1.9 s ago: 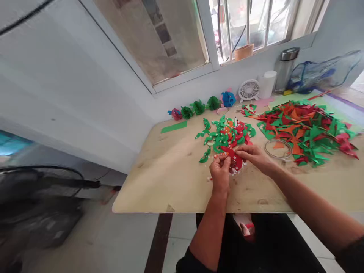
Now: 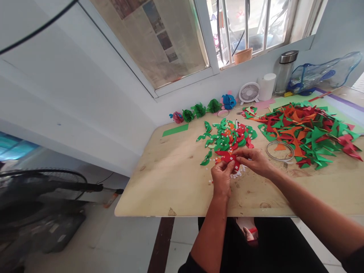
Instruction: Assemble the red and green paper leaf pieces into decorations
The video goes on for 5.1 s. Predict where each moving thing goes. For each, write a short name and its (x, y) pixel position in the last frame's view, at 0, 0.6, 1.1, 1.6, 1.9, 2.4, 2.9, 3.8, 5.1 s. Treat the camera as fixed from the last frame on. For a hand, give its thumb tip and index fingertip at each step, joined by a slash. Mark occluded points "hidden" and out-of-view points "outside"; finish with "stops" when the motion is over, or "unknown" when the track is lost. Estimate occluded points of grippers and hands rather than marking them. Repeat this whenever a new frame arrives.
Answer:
left hand: (236, 160)/(235, 161) (233, 158)/(233, 161) (234, 159)/(233, 159) (236, 160)/(236, 161) (235, 159)/(234, 162) (233, 159)/(233, 163) (230, 161)/(226, 159) (233, 162)/(234, 162) (231, 161)/(234, 162)

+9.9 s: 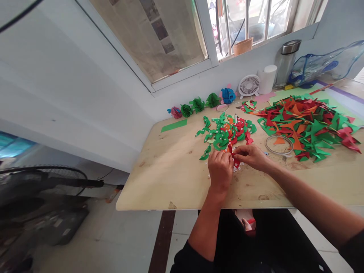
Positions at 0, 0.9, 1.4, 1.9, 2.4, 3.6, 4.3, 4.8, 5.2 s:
left hand: (230, 157)/(232, 159) (231, 157)/(232, 158) (230, 157)/(232, 160) (230, 157)/(231, 160) (230, 156)/(229, 158) (231, 156)/(231, 157) (230, 158)/(230, 158) (200, 156)/(200, 159) (207, 161)/(209, 160)

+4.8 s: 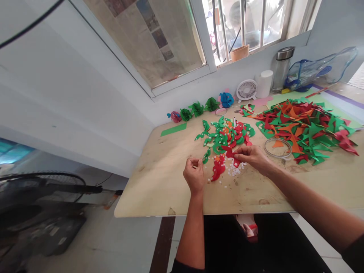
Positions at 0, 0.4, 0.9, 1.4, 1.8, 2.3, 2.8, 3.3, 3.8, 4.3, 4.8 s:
red paper leaf assembly: (230, 154) (229, 153) (229, 154) (230, 153) (230, 152) (230, 152) (229, 150) (231, 147) stops
left hand: (200, 160)/(199, 163) (207, 165)/(209, 164) (229, 156)/(226, 157) (230, 155)/(228, 157) (229, 155)/(227, 156) (230, 154)/(227, 155) (228, 154)/(229, 155) (235, 160)/(231, 159) (231, 160)/(231, 158) (233, 160)/(234, 157) (231, 159)/(234, 156)

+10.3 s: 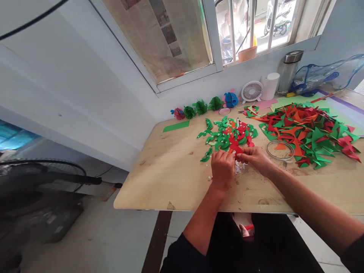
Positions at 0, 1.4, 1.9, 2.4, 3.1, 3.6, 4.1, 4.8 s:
left hand: (233, 158)/(234, 160) (233, 158)/(235, 159) (232, 157)/(234, 156) (234, 157)/(235, 160) (233, 156)/(234, 156) (236, 162)/(237, 164) (232, 169)/(234, 170) (234, 158)/(233, 160)

